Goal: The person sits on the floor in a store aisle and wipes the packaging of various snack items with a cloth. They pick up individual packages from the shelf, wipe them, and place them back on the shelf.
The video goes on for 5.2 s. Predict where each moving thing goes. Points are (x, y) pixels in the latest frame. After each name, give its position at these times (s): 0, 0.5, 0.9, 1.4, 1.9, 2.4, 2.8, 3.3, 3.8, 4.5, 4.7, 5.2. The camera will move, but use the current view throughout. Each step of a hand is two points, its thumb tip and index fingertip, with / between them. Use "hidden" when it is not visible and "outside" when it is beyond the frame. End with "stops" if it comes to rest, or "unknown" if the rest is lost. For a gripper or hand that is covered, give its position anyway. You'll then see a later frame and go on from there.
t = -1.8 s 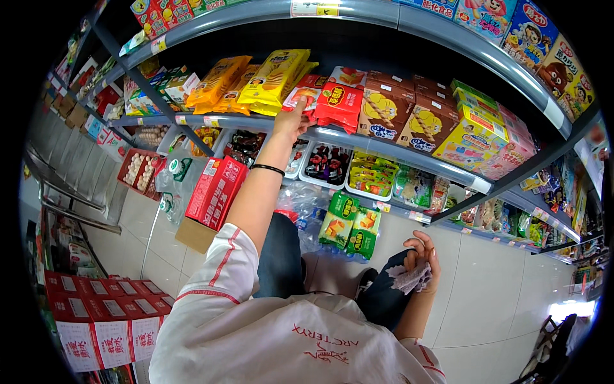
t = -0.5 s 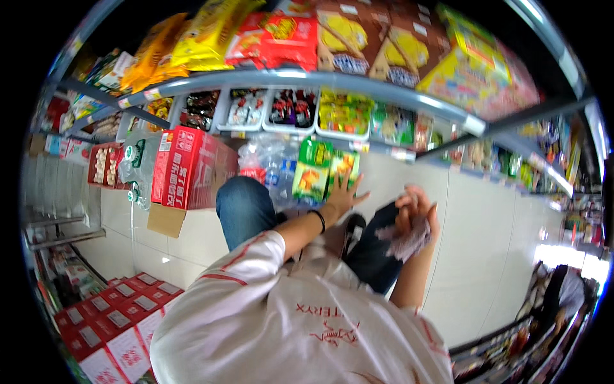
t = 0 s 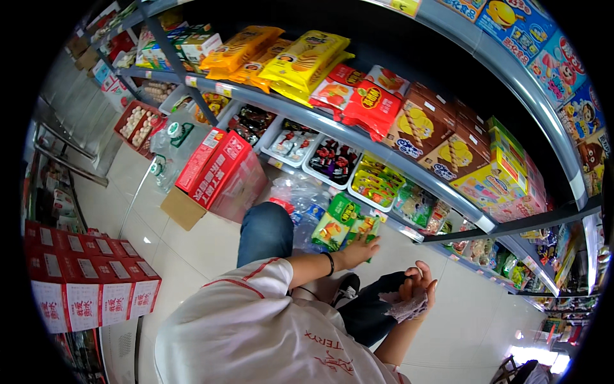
green pineapple cake packet: (364, 231) (375, 249) (364, 261) (349, 209) (330, 64) (341, 77) (352, 79) (342, 78) stops
green pineapple cake packet: (336, 222) (336, 222) (336, 222) (336, 222) (336, 222) (336, 222) (336, 222) (336, 222) (335, 219) (324, 136) (357, 79) (382, 85)
grey cleaning cloth: (406, 306) (374, 296) (366, 296) (382, 297) (400, 302) stops
left hand: (365, 255)/(372, 249) (363, 288)/(376, 274) (338, 302)/(359, 266) (320, 227)/(324, 211) (317, 64)/(310, 72) (329, 69)/(318, 60) (349, 82)/(346, 68) (336, 230)/(318, 208) (324, 230)/(316, 231) (285, 164)/(279, 168) (321, 93)/(313, 96) (356, 79)/(351, 85)
right hand: (439, 280)/(420, 262) (397, 258)/(384, 247) (384, 266)/(376, 246) (427, 273)/(397, 245) (441, 280)/(418, 257) (439, 281)/(416, 258) (439, 282)/(415, 260) (440, 283)/(414, 259) (439, 282)/(416, 259) stops

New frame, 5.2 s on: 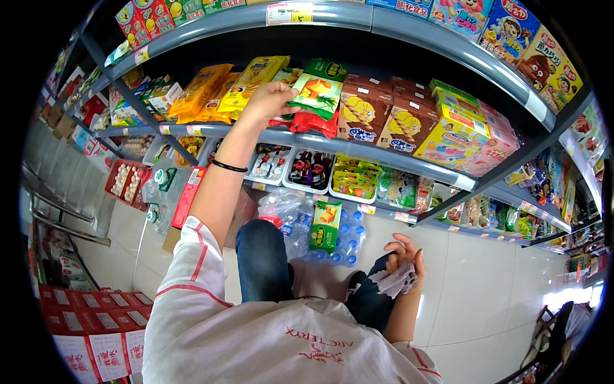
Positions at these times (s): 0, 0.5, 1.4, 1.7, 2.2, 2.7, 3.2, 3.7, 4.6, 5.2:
green pineapple cake packet: (319, 87) (317, 88) (317, 88) (317, 88) (317, 88) (317, 88) (317, 88) (320, 86) (322, 65) (282, 66)
green pineapple cake packet: (325, 226) (325, 226) (330, 222) (309, 211) (237, 81) (271, 80) (289, 93) stops
left hand: (296, 90)/(293, 96) (279, 131)/(279, 135) (323, 242)/(318, 240) (289, 225)/(286, 225) (217, 106)/(218, 107) (253, 96)/(254, 99) (257, 105)/(246, 91) (318, 116)/(334, 88) (313, 86)/(315, 62) (264, 93)/(271, 68)

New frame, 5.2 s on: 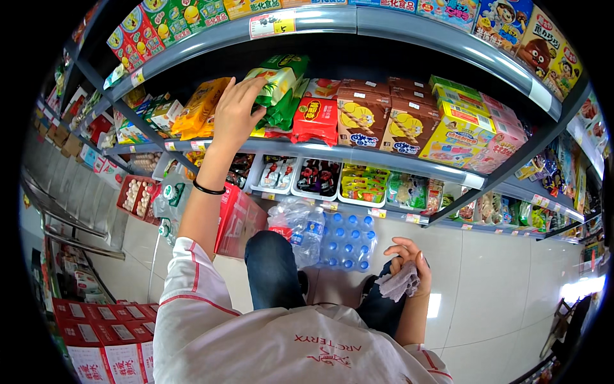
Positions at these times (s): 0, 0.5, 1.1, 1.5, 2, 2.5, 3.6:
grey cleaning cloth: (398, 282) (399, 283) (398, 283) (397, 282) (398, 284) (399, 283) (368, 248)
left hand: (261, 107)/(264, 81) (267, 103)/(264, 84) (256, 81)/(263, 86) (261, 81)/(266, 86) (243, 82)/(250, 85) (292, 86)/(237, 64) (333, 264)/(320, 230)
right hand: (423, 251)/(396, 240) (424, 251)/(397, 240) (423, 251)/(396, 240) (421, 251)/(395, 239) (422, 252)/(396, 239) (424, 253)/(398, 239) (386, 228)/(376, 227)

